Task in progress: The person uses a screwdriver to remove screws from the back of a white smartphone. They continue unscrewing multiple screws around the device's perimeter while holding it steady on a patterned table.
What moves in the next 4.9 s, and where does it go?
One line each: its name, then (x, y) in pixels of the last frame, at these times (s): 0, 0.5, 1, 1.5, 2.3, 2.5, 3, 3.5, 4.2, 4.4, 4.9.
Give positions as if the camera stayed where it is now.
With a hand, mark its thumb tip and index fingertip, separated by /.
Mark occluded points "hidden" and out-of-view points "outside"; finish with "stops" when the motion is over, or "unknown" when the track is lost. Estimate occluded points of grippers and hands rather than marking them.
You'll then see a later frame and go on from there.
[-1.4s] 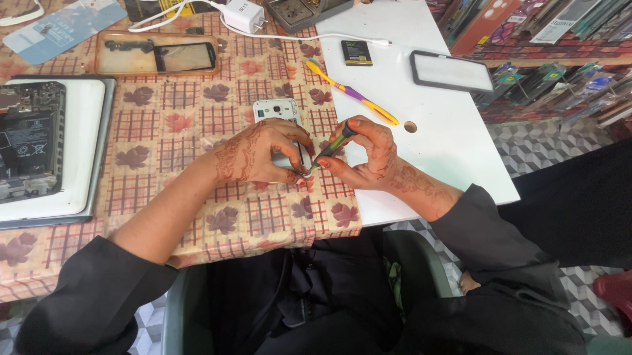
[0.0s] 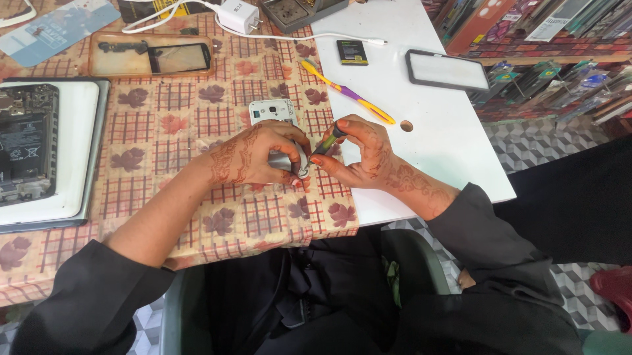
green and black screwdriver: (327, 143) (330, 139) (328, 139) (328, 137) (326, 138) (329, 129) (325, 125) (319, 130) (320, 131) (323, 132) (323, 150)
left hand: (292, 187)/(292, 171) (292, 187)/(293, 170) (293, 187)/(295, 170) (219, 120)/(226, 110) (231, 125)/(240, 118) (238, 118)/(245, 112) (265, 139)/(276, 133) (260, 138)/(271, 134) stops
right hand: (316, 161)/(339, 123) (320, 153)/(344, 118) (320, 155)/(341, 118) (319, 153)/(344, 111) (316, 155)/(337, 116) (321, 149)/(348, 103) (321, 134)/(339, 110) (318, 139)/(331, 114) (319, 140)/(332, 114) (319, 141)/(335, 115) (322, 158)/(337, 138)

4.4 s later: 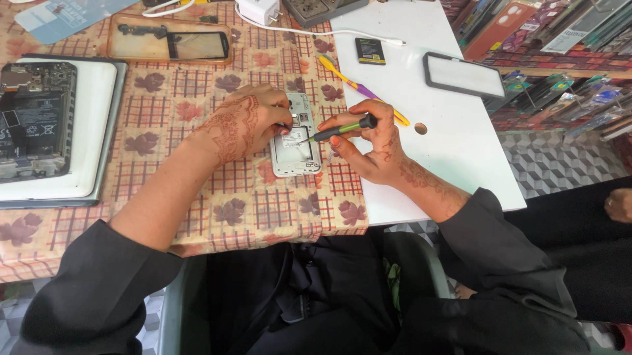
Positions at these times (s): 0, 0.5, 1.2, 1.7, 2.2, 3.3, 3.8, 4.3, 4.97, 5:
green and black screwdriver: (341, 130) (339, 148) (341, 149) (339, 150) (339, 151) (314, 135) (306, 144) stops
left hand: (275, 132)/(286, 127) (273, 132)/(285, 127) (273, 132)/(286, 127) (273, 133)/(286, 126) (274, 134)/(286, 127) (276, 133)/(287, 123) (277, 131)/(292, 105) stops
right hand: (336, 138)/(354, 113) (337, 156)/(355, 137) (338, 157)/(356, 138) (338, 158)/(355, 140) (337, 160)/(354, 141) (310, 154)/(327, 102) (303, 154)/(313, 119) (303, 176)/(331, 120) (304, 163)/(322, 124) (301, 165)/(322, 125)

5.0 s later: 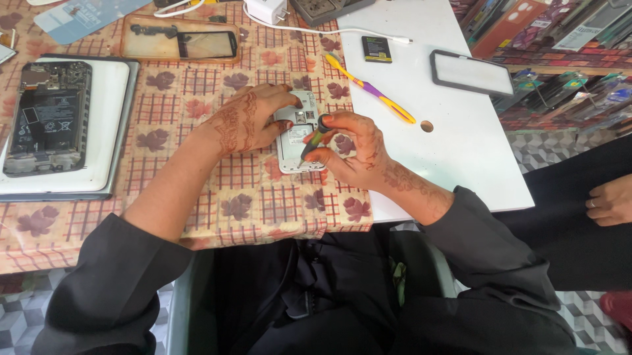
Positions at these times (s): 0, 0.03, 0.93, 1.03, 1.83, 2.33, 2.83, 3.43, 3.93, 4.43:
right hand: (308, 159)/(326, 120) (305, 161)/(326, 120) (303, 171)/(322, 133) (306, 171)/(319, 132) (315, 153)/(328, 117) (305, 164)/(327, 116) (310, 160)/(322, 116) (309, 156)/(313, 127) (310, 163)/(315, 128) (307, 160)/(321, 122)

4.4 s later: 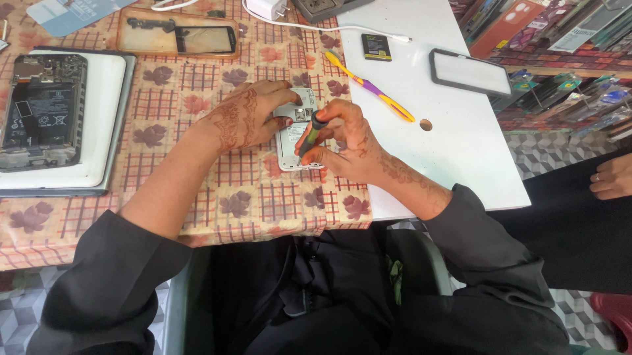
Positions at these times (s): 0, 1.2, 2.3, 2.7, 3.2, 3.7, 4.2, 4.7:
green and black screwdriver: (311, 137) (343, 78) (340, 85) (334, 100) (337, 95) (329, 99) (324, 99) (317, 106)
white smartphone: (298, 128) (275, 140) (274, 124) (268, 122) (285, 135) stops
left hand: (282, 125)/(297, 101) (267, 129)/(295, 115) (256, 138)/(292, 132) (239, 103)/(231, 84) (269, 110)/(267, 93) stops
right hand: (306, 158)/(321, 120) (331, 95)/(359, 49) (325, 102)/(358, 58) (322, 115)/(347, 75) (320, 113)/(355, 64) (316, 119)/(344, 71) (313, 119)/(336, 70) (319, 113)/(323, 84)

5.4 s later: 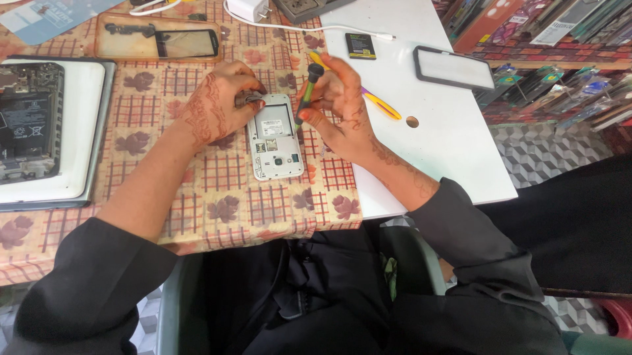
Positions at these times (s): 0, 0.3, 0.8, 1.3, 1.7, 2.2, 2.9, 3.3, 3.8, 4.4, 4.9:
green and black screwdriver: (307, 96) (304, 99) (303, 97) (309, 98) (308, 97) (307, 98) (305, 101) (303, 103) (310, 100) (292, 120) (291, 121)
left hand: (258, 106)/(260, 94) (271, 127)/(275, 108) (276, 140)/(278, 116) (282, 147)/(288, 126) (283, 147)/(288, 129) (283, 147)/(288, 130) (283, 146)/(290, 132) (283, 146)/(289, 132) (281, 144)/(289, 133) (206, 107)/(217, 97) (205, 114)/(204, 104)
right hand: (299, 113)/(322, 56) (296, 121)/(305, 68) (304, 116)/(313, 59) (314, 115)/(323, 67) (307, 113)/(319, 67) (305, 114)/(318, 68) (301, 119)/(315, 67) (303, 115)/(309, 72) (308, 114)/(322, 69) (296, 137)/(308, 89) (293, 140)/(301, 95)

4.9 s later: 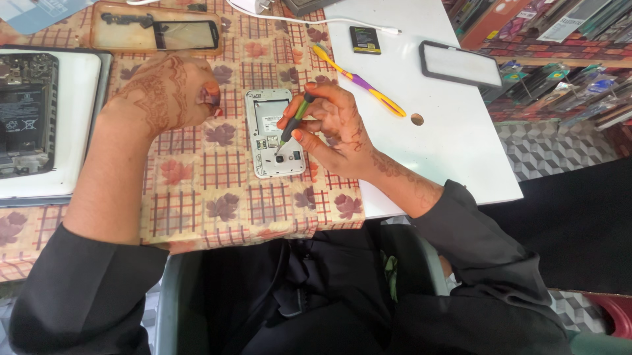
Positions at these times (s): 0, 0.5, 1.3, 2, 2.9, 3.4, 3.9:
green and black screwdriver: (295, 118) (289, 131) (291, 128) (294, 118) (293, 118) (296, 115) (297, 113)
left hand: (208, 109)/(206, 99) (260, 116)/(260, 86) (268, 154)/(275, 102) (271, 149)/(277, 103) (212, 89)/(217, 74) (211, 93)/(201, 75) (218, 103)/(202, 78)
right hand: (297, 137)/(307, 92) (286, 152)/(287, 135) (288, 145)/(295, 108) (295, 139)/(304, 97) (294, 145)/(303, 93) (292, 142)/(303, 86) (298, 133)/(310, 80)

